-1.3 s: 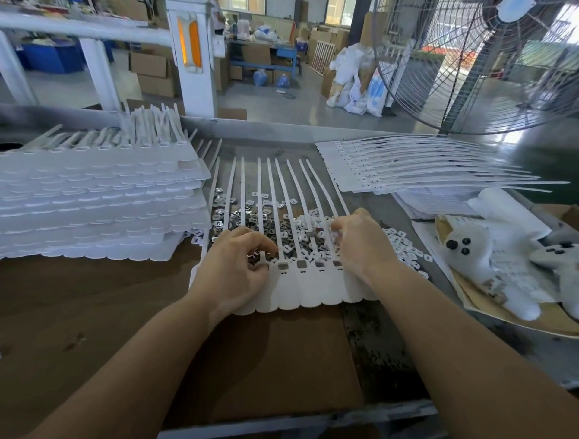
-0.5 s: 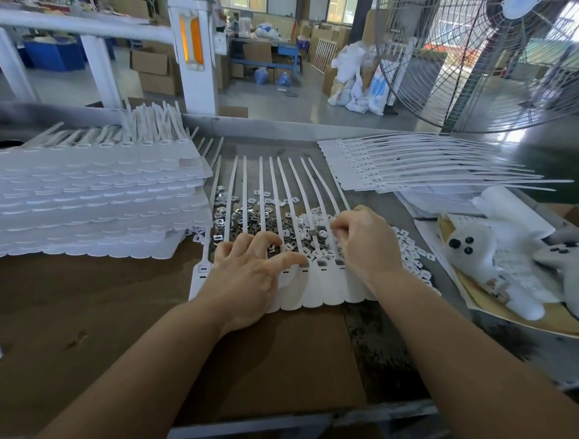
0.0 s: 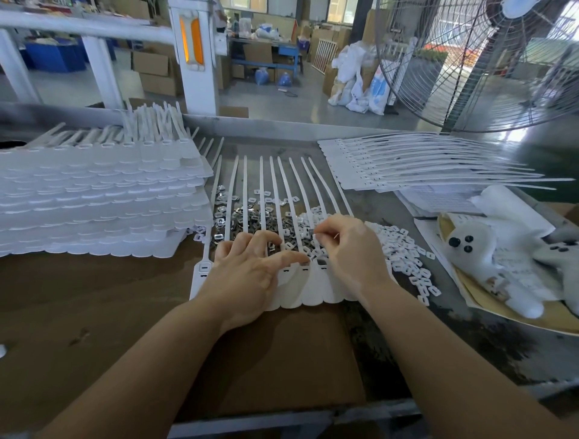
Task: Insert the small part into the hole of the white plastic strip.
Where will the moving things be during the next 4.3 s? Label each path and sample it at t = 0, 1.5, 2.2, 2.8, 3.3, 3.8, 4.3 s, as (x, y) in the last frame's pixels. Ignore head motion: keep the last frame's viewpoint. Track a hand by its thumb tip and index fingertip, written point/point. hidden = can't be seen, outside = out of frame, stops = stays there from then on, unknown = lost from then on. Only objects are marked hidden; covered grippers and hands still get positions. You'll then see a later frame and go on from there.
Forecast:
left hand: (278, 257)/(307, 241) (308, 253)/(311, 251) (289, 244)/(299, 238) (280, 239)/(289, 235) (300, 252)/(299, 251) (257, 240)/(268, 238) (258, 259)/(280, 239)
right hand: (321, 230)/(314, 232) (316, 237)/(310, 236) (311, 241)/(305, 239) stops

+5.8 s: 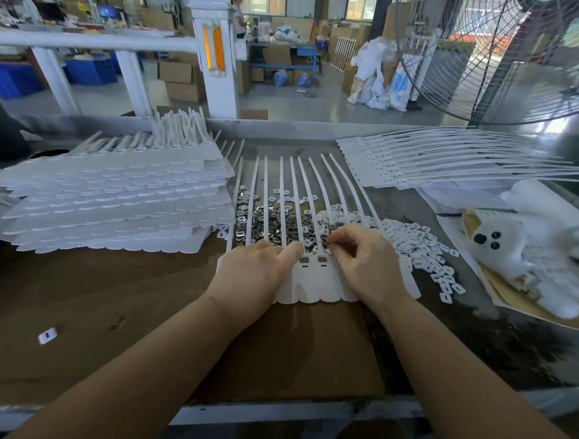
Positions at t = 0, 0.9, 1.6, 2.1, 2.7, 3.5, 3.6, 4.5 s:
small white plastic insert: hidden hidden (283, 246) (284, 244) (285, 241) (286, 258) stops
left hand: (278, 263)/(303, 238) (284, 248)/(288, 246) (280, 239)/(284, 241) (281, 233)/(285, 246) (281, 234)/(284, 237) (290, 248)/(291, 250) (289, 250)/(290, 252) (287, 252)/(287, 253)
right hand: (332, 243)/(325, 240) (332, 243)/(324, 239) (322, 242)/(315, 239) (284, 243)/(284, 242) (292, 241)/(286, 236) (300, 248)/(291, 243) stops

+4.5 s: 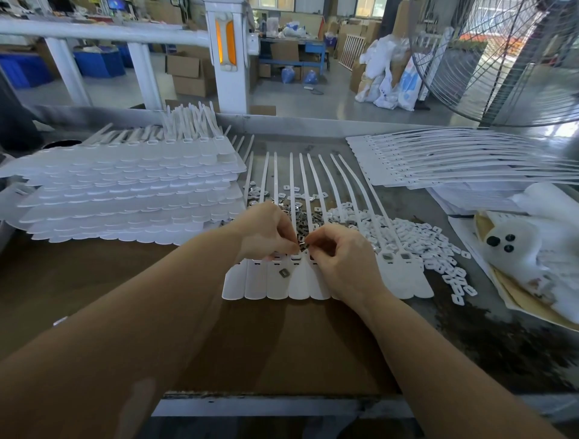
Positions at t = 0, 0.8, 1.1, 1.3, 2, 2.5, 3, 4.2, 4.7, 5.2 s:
small white plastic insert: hidden hidden hidden hidden hidden hidden (327, 225) (319, 241) (312, 255) (313, 257)
left hand: (298, 248)/(298, 249) (302, 247)/(297, 252) (300, 253)/(293, 242) (301, 253)/(299, 245) (289, 273)/(298, 271) (291, 268)/(294, 267) (291, 266)/(294, 266) (330, 258)/(316, 230) (319, 256)/(308, 249) (320, 256)/(310, 251)
right hand: (312, 244)/(302, 239) (313, 245)/(303, 240) (314, 246)/(303, 240) (313, 245)/(303, 239) (313, 246)/(303, 240) (314, 245)/(304, 240) (334, 224)/(322, 220) (320, 239)/(316, 232) (312, 251)/(307, 249) (307, 256)/(310, 245)

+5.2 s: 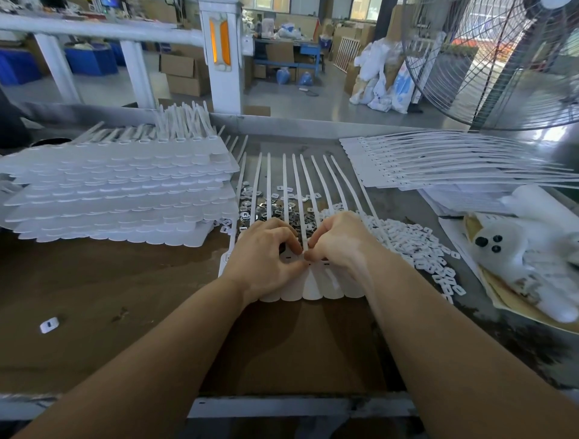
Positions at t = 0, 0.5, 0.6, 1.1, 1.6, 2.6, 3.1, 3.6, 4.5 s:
right hand: (300, 256)/(303, 245) (307, 257)/(308, 250) (312, 249)/(307, 247) (333, 223)/(327, 212) (333, 224)/(327, 222) (325, 252)/(321, 254) (320, 258)/(327, 252) (356, 232)/(350, 228) (354, 220)/(346, 220)

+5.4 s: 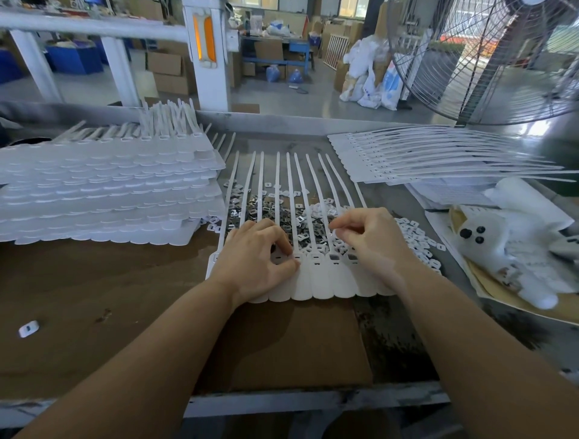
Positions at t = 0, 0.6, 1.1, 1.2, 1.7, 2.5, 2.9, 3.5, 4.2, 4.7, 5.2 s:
small white plastic insert: (333, 231) (333, 253) stops
small white plastic insert: hidden hidden hidden hidden hidden hidden (339, 230) (349, 247) (352, 255) (352, 257) hidden
right hand: (336, 227)/(327, 224) (332, 245)/(327, 249) (333, 250)/(328, 252) (331, 252)/(328, 252) (330, 251)/(330, 244) (334, 238)/(327, 232) (337, 228)/(335, 227) (348, 242)/(344, 244) (353, 252)/(349, 251) (348, 252)/(347, 243) (340, 229)/(331, 226)

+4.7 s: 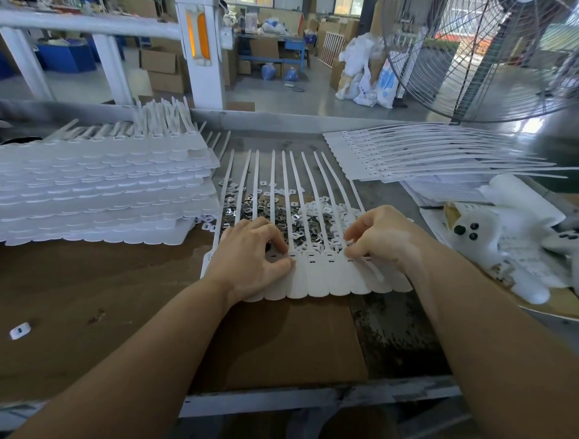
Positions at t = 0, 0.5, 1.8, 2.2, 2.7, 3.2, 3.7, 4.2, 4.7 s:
small white plastic insert: hidden hidden hidden hidden hidden hidden (350, 223) (358, 234) (365, 250)
left hand: (295, 254)/(288, 249) (295, 255)/(288, 250) (295, 254)/(288, 248) (295, 254)/(288, 249) (307, 244)/(286, 250) (319, 239)/(317, 221) stops
right hand: (343, 250)/(342, 241) (335, 227)/(326, 224) (347, 225)/(342, 224) (345, 226)/(341, 225) (351, 223)/(341, 218) (351, 217)/(343, 216) (356, 221)/(346, 216) (361, 231)/(356, 232) (368, 250)/(362, 249)

